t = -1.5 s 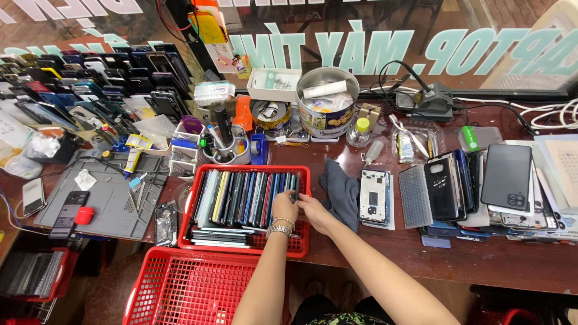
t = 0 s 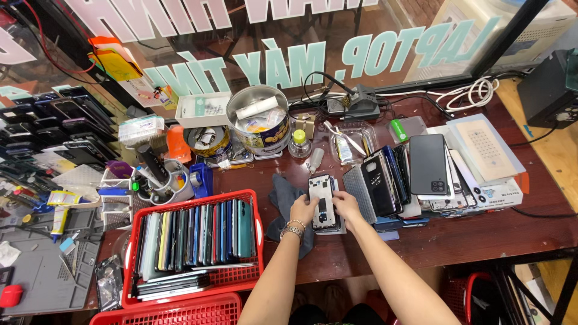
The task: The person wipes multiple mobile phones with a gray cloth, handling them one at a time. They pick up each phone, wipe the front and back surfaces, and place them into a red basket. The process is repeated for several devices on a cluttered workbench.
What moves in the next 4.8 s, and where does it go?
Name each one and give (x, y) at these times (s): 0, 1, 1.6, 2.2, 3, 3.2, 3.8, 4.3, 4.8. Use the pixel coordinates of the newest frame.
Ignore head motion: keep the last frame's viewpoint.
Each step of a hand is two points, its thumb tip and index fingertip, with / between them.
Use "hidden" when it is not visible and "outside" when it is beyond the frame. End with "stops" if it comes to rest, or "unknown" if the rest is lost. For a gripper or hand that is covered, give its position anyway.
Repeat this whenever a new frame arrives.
gray cloth: (287, 206) (285, 202) (288, 179) (279, 202) (286, 209) (286, 209) (286, 209) (287, 202) (319, 149)
dark gray phone housing with white label: (322, 200) (245, 202) (271, 208) (252, 199) (236, 218) (237, 220) (247, 211) (245, 226) (245, 226)
left hand: (318, 198)/(305, 195) (223, 194)/(253, 188) (253, 193)/(280, 199) (246, 189)/(254, 191) (239, 228)/(235, 216) (238, 232)/(232, 215) (247, 214)/(242, 207) (293, 211)/(284, 199) (311, 178)/(304, 180)
right hand: (333, 199)/(332, 193) (287, 231)/(280, 222) (282, 181)/(282, 165) (277, 198)/(280, 183) (244, 229)/(237, 226) (245, 229)/(237, 223) (256, 211)/(253, 208) (305, 203)/(307, 194) (329, 155)/(335, 143)

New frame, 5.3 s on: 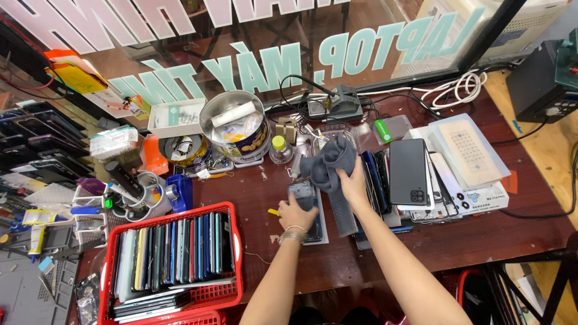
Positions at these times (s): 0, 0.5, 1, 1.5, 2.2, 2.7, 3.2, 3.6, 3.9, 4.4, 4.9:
gray cloth: (329, 164) (268, 183) (239, 207) (260, 221) stops
blue phone housing with gray interior: (305, 208) (266, 215) (232, 222) (227, 209) (231, 229) (226, 234) (227, 239) (227, 239) (227, 239) (227, 239) hidden
iridescent light blue phone housing: hidden (310, 211) (310, 211) (310, 211) (310, 211) (310, 211) (310, 211) (309, 210) (291, 197) (277, 220) (262, 231)
left hand: (316, 209)/(291, 192) (251, 190)/(270, 185) (216, 216)/(236, 212) (228, 231)/(226, 218) (229, 251)/(227, 241) (218, 249)/(218, 234) (247, 222)/(246, 215) (307, 218)/(298, 206) (297, 205)/(293, 201) (270, 208)/(277, 204) (250, 200)/(255, 194)
right hand: (337, 168)/(348, 153) (265, 213)/(271, 190) (242, 234)/(247, 213) (218, 222)/(228, 213) (227, 238)/(230, 226) (229, 245)/(227, 236) (268, 208)/(271, 202) (319, 209)/(325, 202) (295, 215)/(297, 205) (279, 191)/(271, 180) (271, 195)/(270, 190)

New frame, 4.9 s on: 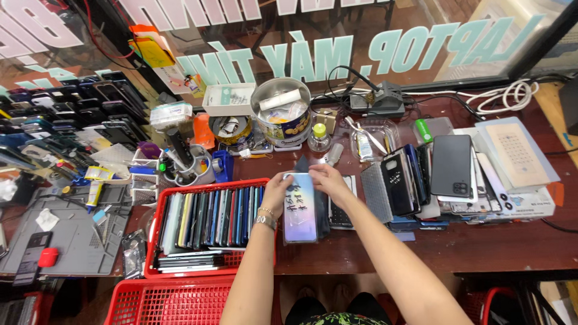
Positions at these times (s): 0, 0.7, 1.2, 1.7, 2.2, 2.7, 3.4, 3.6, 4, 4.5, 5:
gray cloth: (321, 206) (280, 182) (314, 188) (309, 192) stops
iridescent light blue phone housing: (299, 208) (291, 215) (273, 201) (255, 196) (263, 200) (261, 213) (261, 207) stops
pale lavender phone back cover: hidden hidden hidden hidden hidden hidden (241, 252) (227, 252) (218, 248) (174, 247) (155, 249)
left hand: (292, 176)/(296, 172) (266, 183)/(273, 180) (250, 180)/(257, 178) (257, 185)/(258, 179) (265, 196)/(267, 189) (264, 203)/(260, 201) (219, 214)/(221, 214) (197, 243)/(199, 239) (192, 260)/(193, 254) (195, 268)/(191, 254) (183, 262)/(178, 254)
right hand: (312, 174)/(310, 170) (276, 194)/(286, 183) (287, 195)/(295, 181) (249, 211)/(255, 190) (258, 214)/(262, 202) (266, 209)/(260, 193) (243, 245)/(242, 241) (245, 254)/(244, 247) (234, 242)/(235, 241) (188, 246)/(192, 240) (172, 246)/(176, 241)

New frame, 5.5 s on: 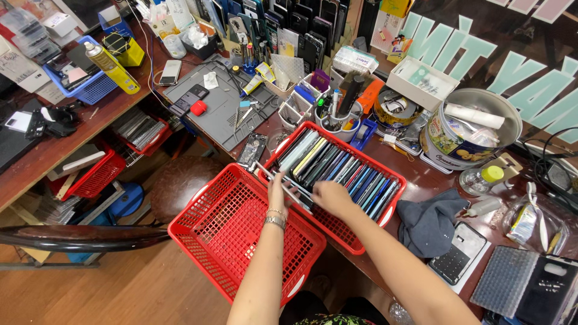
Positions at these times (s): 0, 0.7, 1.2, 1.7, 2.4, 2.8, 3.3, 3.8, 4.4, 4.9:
pale lavender phone back cover: (298, 187) (320, 196) (339, 218) (336, 205) (324, 213) (320, 212) (318, 213) (317, 212) (328, 207) (324, 210)
bunch of silver phone back covers: (278, 184) (282, 191) (295, 191) (296, 194) (287, 188) (288, 192) (287, 190) (289, 194) (299, 193) (296, 191)
left hand: (283, 174)/(280, 177) (286, 184)/(288, 184) (301, 186)/(299, 183) (302, 189)/(302, 188) (294, 185)/(293, 181) (294, 189)/(293, 185) (292, 187)/(289, 183) (293, 188)/(291, 184) (304, 188)/(303, 184) (300, 184)/(299, 181)
right hand: (314, 198)/(317, 196) (339, 214)/(344, 210) (360, 240)/(364, 235) (349, 221)/(349, 213) (347, 232)/(339, 217) (343, 229)/(338, 221) (336, 230)/(334, 222) (336, 225)/(333, 216) (348, 224)/(341, 211) (340, 224)/(338, 217)

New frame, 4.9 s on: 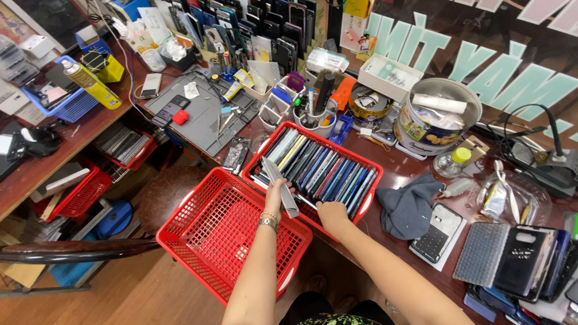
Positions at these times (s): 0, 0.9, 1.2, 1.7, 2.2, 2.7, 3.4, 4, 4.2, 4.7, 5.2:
gray cloth: (407, 207) (407, 207) (407, 207) (407, 207) (407, 207) (407, 207) (407, 207) (407, 207) (407, 207) (404, 207) (411, 188)
black phone housing: (437, 234) (437, 234) (437, 234) (437, 234) (437, 234) (437, 234) (437, 234) (441, 227) (425, 202) (382, 184) (393, 192)
bunch of silver phone back covers: (280, 187) (280, 165) (271, 174) (271, 180) (276, 184) stops
left hand: (283, 179)/(282, 177) (279, 195)/(276, 181) (279, 196)/(275, 181) (271, 186)/(265, 174) (269, 188)/(262, 169) (287, 184)/(284, 171) (423, 205)/(426, 201) (439, 221)/(428, 214) (425, 185)/(435, 203) (364, 162)/(392, 177) (381, 169)/(399, 180)
right hand: (324, 214)/(322, 208) (298, 179)/(295, 171) (291, 184)/(287, 176) (294, 192)/(280, 170) (291, 188)/(280, 176) (315, 179)/(311, 174) (443, 212)/(446, 210) (440, 232)/(448, 227) (425, 216)/(427, 206) (401, 222)/(402, 212) (417, 197)/(422, 176)

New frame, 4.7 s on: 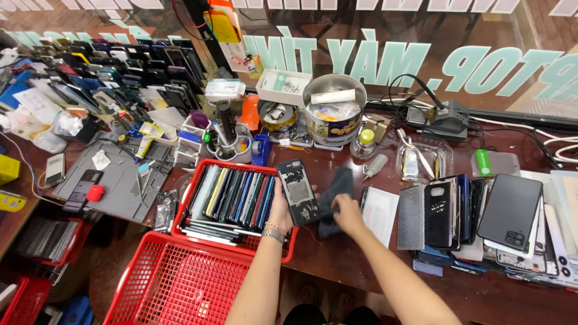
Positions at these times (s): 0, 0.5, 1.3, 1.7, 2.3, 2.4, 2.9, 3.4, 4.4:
gray cloth: (334, 199) (322, 185) (329, 203) (319, 209) stops
black phone housing: (298, 191) (314, 193) (289, 195) (265, 198) (247, 215) (249, 215) (239, 219) (237, 234) (235, 231)
left hand: (276, 178)/(307, 180) (296, 176)/(317, 178) (284, 179)/(280, 175) (264, 190)/(249, 181) (245, 237)/(200, 227) (242, 237)/(201, 225) (240, 236)/(201, 220) (224, 241)/(200, 222) (231, 235)/(222, 222)
right hand: (336, 214)/(333, 205) (332, 190)/(328, 171) (322, 199)/(329, 180) (276, 213)/(274, 194) (260, 222)/(259, 210) (261, 222)/(258, 210) (253, 225)/(247, 216) (269, 241)/(257, 233) (258, 228)/(248, 221)

